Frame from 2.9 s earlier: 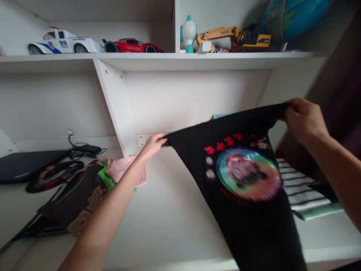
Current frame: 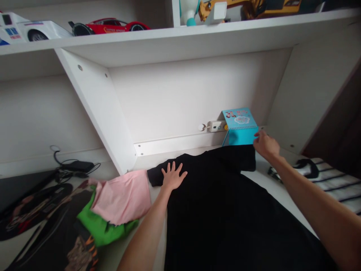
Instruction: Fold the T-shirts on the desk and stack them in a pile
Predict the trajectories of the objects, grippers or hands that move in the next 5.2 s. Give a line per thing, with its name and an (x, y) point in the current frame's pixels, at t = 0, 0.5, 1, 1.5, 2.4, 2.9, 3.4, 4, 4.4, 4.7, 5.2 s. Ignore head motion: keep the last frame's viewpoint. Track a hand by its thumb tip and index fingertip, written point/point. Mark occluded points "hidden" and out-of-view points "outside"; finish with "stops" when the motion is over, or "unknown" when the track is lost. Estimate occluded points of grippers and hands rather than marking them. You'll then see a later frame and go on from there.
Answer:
black T-shirt with round cartoon print: (220, 209) (225, 221) (230, 231) (234, 232) (248, 223) (246, 222) (211, 218) (207, 224) (206, 224) (208, 224) (213, 222)
right hand: (249, 140)/(250, 136) (196, 198)/(196, 182) (199, 209)/(199, 189) outside unknown

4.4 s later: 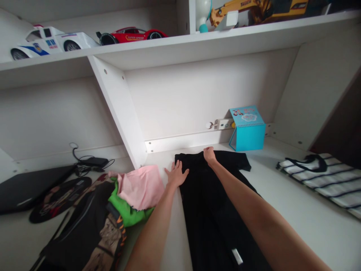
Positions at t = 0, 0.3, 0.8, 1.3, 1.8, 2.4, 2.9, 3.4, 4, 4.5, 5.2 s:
black T-shirt with round cartoon print: (217, 213) (219, 213) (224, 212) (226, 211) (225, 214) (222, 218) (221, 228) (214, 221) (226, 230) (241, 241) (214, 190)
left hand: (189, 168)/(182, 161) (190, 169)/(184, 161) (193, 171)/(185, 162) (193, 172)/(185, 162) (187, 165)/(184, 158) (184, 166)/(184, 160) (202, 161)/(201, 158) (208, 166)/(199, 158) outside/(237, 244) outside/(232, 270) (189, 163)/(187, 164)
right hand: (198, 151)/(199, 150) (198, 156)/(199, 155) (231, 155)/(235, 152) (238, 161)/(241, 162) (209, 146)/(212, 144) (275, 238)/(265, 224) outside outside outside (315, 261)/(285, 236) (214, 155)/(214, 154)

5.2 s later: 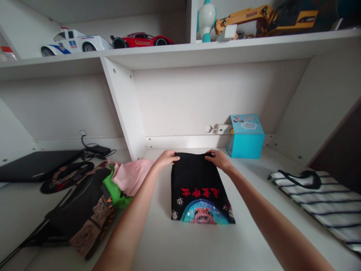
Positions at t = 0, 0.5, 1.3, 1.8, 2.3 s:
black T-shirt with round cartoon print: (200, 190) (201, 198) (203, 196) (209, 210) (218, 207)
left hand: (180, 161)/(179, 162) (182, 166)/(183, 163) (207, 215)/(211, 204) (197, 194)/(195, 179) (193, 197)/(187, 194)
right hand: (206, 158)/(206, 156) (211, 163)/(213, 165) (230, 193)/(222, 185) (222, 227)/(215, 205) (243, 208)/(245, 201)

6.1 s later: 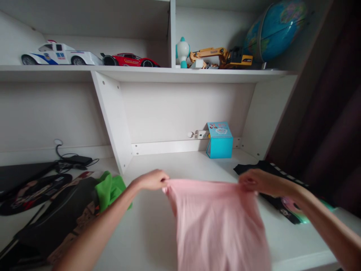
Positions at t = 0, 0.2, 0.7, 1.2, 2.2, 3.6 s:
pink T-shirt: (220, 226) (200, 151) (205, 202) (202, 209) (192, 204) (196, 202)
left hand: (167, 182)/(163, 187) (154, 134)/(159, 132) (164, 232)/(161, 238) (188, 182)/(191, 183) (151, 175)/(147, 173) (191, 220)/(185, 199)
right hand: (237, 167)/(247, 173) (250, 128)/(246, 128) (259, 209)/(263, 219) (208, 186)/(202, 182) (206, 179)/(209, 170) (206, 181)/(210, 173)

